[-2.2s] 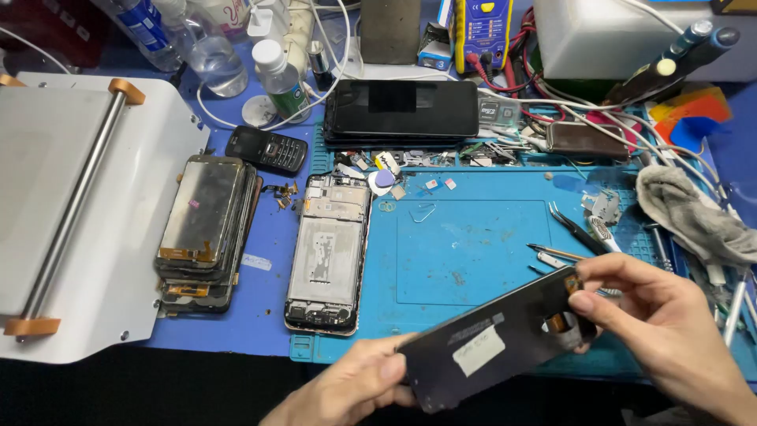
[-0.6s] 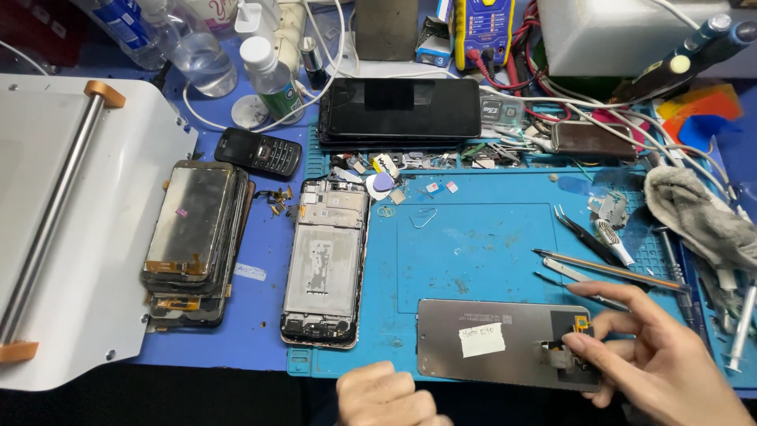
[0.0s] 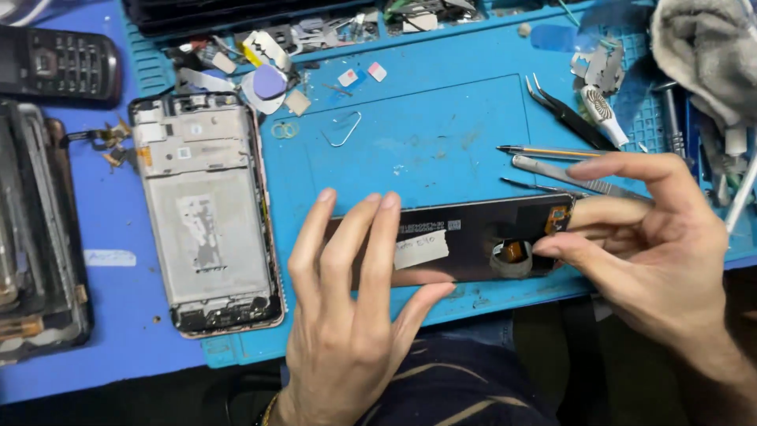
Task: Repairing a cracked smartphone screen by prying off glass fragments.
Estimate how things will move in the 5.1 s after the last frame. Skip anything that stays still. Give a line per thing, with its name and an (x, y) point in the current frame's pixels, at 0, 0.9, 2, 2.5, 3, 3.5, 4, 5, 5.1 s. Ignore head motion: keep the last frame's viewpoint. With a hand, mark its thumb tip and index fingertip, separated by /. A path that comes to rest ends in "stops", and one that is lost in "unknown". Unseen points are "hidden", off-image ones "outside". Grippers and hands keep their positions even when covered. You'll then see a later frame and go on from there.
cracked smartphone screen: (450, 243) (418, 262) (389, 272) (391, 276) stops
thin metal pry tool: (562, 192) (562, 192) (584, 207) (589, 190) (562, 206) (560, 208) (538, 203) (523, 193) (535, 188)
left hand: (446, 284)/(393, 204) (457, 294)/(388, 205) (460, 309)/(420, 232) (468, 320)/(434, 249) (475, 325)/(446, 254) (436, 283)/(442, 253) stops
right hand: (555, 237)/(590, 163) (538, 250)/(553, 201) (620, 233)/(608, 203) (650, 193)/(626, 188) (568, 222)/(582, 208) (568, 221)/(575, 222) (551, 217)/(559, 215) (529, 218)/(538, 230) (533, 215)/(540, 224)

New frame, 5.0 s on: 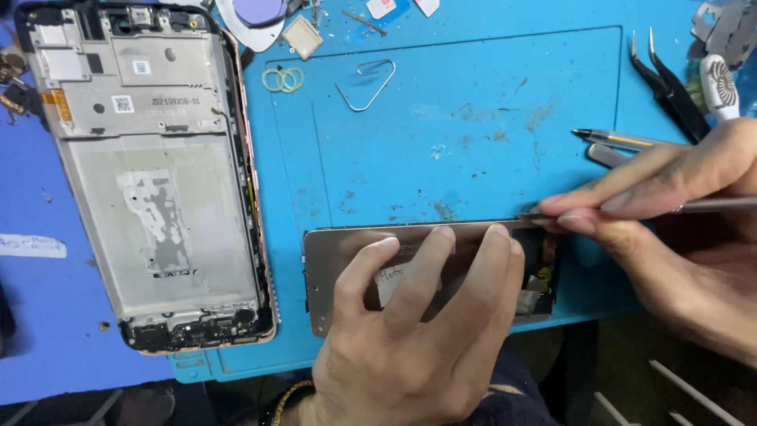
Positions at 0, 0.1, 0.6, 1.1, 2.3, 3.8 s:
cracked smartphone screen: (432, 278) (432, 279) (434, 276) (436, 278) (439, 276) (451, 275)
thin metal pry tool: (684, 207) (716, 205) (691, 194) (710, 203) (719, 196) (670, 183)
left hand: (493, 295)/(508, 254) (492, 295)/(507, 254) (496, 292)/(509, 252) (499, 291)/(512, 248) (504, 286)/(508, 251) (511, 291)/(526, 249)
right hand: (595, 209)/(605, 226) (604, 207)/(612, 219) (593, 199)/(607, 212) (614, 199)/(647, 177) (624, 194)/(642, 186) (589, 193)/(603, 200)

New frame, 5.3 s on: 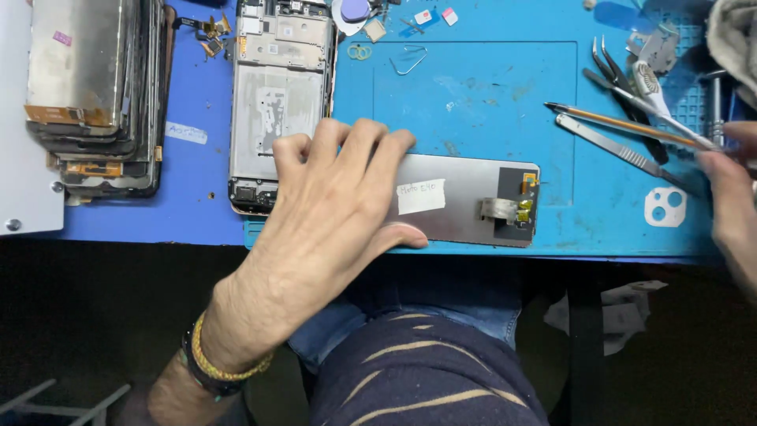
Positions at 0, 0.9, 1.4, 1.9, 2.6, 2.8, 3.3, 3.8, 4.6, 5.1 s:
cracked smartphone screen: (435, 199) (450, 260) (457, 243) (519, 78) (408, 83) (417, 89) (418, 112) (426, 125) (444, 103) (444, 159)
flat-handled steel scalpel: (621, 150) (621, 150) (621, 150) (621, 150) (621, 150) (621, 150) (621, 150) (621, 150) (621, 150) (638, 166)
orange striped ballpoint pen: (633, 128) (599, 171) (602, 180) stops
left hand: (425, 244)/(405, 137) (406, 273)/(412, 277) (397, 275)/(405, 294) (460, 165)/(477, 102) (399, 79)/(459, 61) (433, 93)/(471, 67) (446, 124)/(472, 72) (451, 131)/(474, 77) (463, 107)/(475, 64) (332, 90)/(512, 77)
right hand: (709, 159)/(715, 143) (623, 193)/(627, 185) (523, 239)/(527, 199) (556, 174)/(571, 146) (748, 254)/(653, 284) (707, 251)/(627, 269) (674, 253)/(669, 296) (569, 332)/(682, 330) (709, 161)/(726, 132) (683, 214)/(703, 209)

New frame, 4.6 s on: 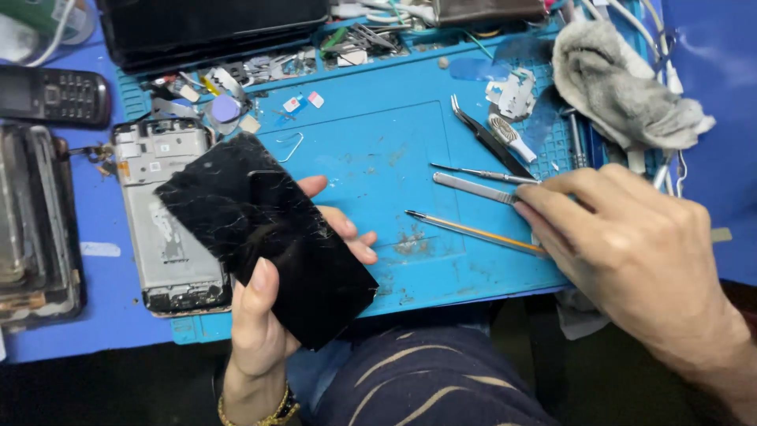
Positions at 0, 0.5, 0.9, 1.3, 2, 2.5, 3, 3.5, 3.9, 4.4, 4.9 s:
cracked smartphone screen: (272, 237) (274, 288) (301, 278) (312, 277) (323, 261) (324, 233) (323, 229) (317, 228) (328, 234) (335, 246) (328, 253)
flat-handled steel scalpel: (497, 195) (502, 217) (492, 185) (576, 121) (511, 190) (523, 197) (519, 205) (513, 218) (511, 218) (510, 205) (513, 204)
left hand: (264, 258)/(315, 180) (145, 277)/(321, 207) (215, 262)/(340, 206) (221, 254)/(352, 203) (235, 226)/(371, 200) (240, 194)/(370, 174) (242, 187)/(371, 170) (233, 200)/(365, 180) (246, 198)/(376, 183) (255, 204)/(376, 192) (242, 213)/(371, 186)
right hand: (525, 224)/(530, 200) (518, 269)/(535, 262) (511, 221)/(530, 210) (552, 169)/(567, 149) (472, 216)/(488, 194) (488, 207)/(498, 189) (486, 207)/(492, 197) (479, 224)/(475, 231) (473, 218)/(482, 215) (465, 216)/(481, 204) (465, 212)/(478, 206)

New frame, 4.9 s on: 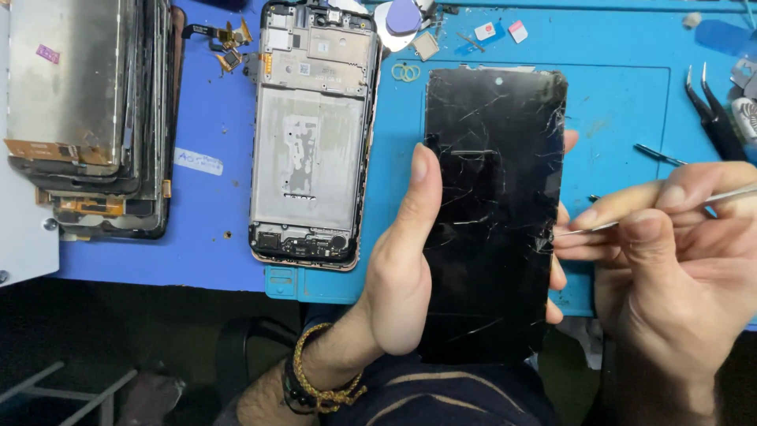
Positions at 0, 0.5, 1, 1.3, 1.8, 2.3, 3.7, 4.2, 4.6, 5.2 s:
cracked smartphone screen: (490, 217) (503, 217) (495, 219) (499, 212) (498, 209) (496, 214) (444, 199) (484, 207) stops
flat-handled steel scalpel: (686, 206) (674, 189) (669, 190) (682, 190) (680, 195) (682, 198) (605, 326) (711, 209) (685, 204) (669, 206)
left hand: (411, 143)/(550, 146) (424, 150)/(558, 161) (420, 146)/(556, 160) (410, 144)/(550, 156) (419, 141)/(556, 158) (416, 140)/(559, 142) (336, 135)/(486, 116) (373, 135)/(537, 145) (380, 142)/(532, 158) (386, 144)/(527, 164)
right hand: (653, 204)/(665, 200) (629, 199)/(647, 198) (623, 196)/(640, 201) (653, 188)/(665, 191) (644, 194)/(663, 200) (639, 198)/(660, 207) (582, 316)/(571, 281) (692, 212)/(702, 199) (664, 202)/(664, 200) (643, 208)/(654, 206)

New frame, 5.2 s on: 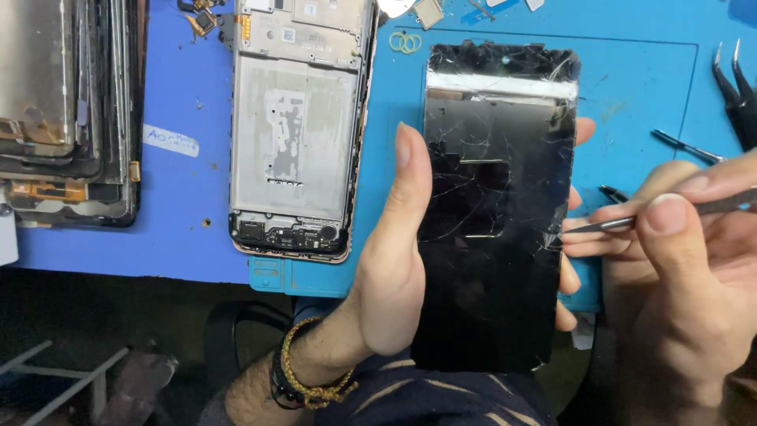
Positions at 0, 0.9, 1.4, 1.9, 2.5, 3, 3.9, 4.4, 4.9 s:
flat-handled steel scalpel: (698, 209) (715, 197) (724, 216) (726, 220) (736, 225) (725, 232) (720, 229) (726, 222) (722, 208)
left hand: (382, 137)/(543, 162) (404, 136)/(550, 168) (401, 133)/(554, 164) (407, 124)/(563, 155) (393, 124)/(550, 149) (395, 132)/(560, 132) (435, 193)/(561, 207) (423, 177)/(529, 189) (426, 161)/(517, 133)
right hand: (667, 210)/(680, 209) (705, 197)/(708, 199) (691, 214)/(698, 206) (696, 212)/(699, 209) (718, 216)/(727, 209) (675, 222)/(704, 223) (669, 210)/(709, 207) (670, 204)/(701, 219) (666, 194)/(693, 206)

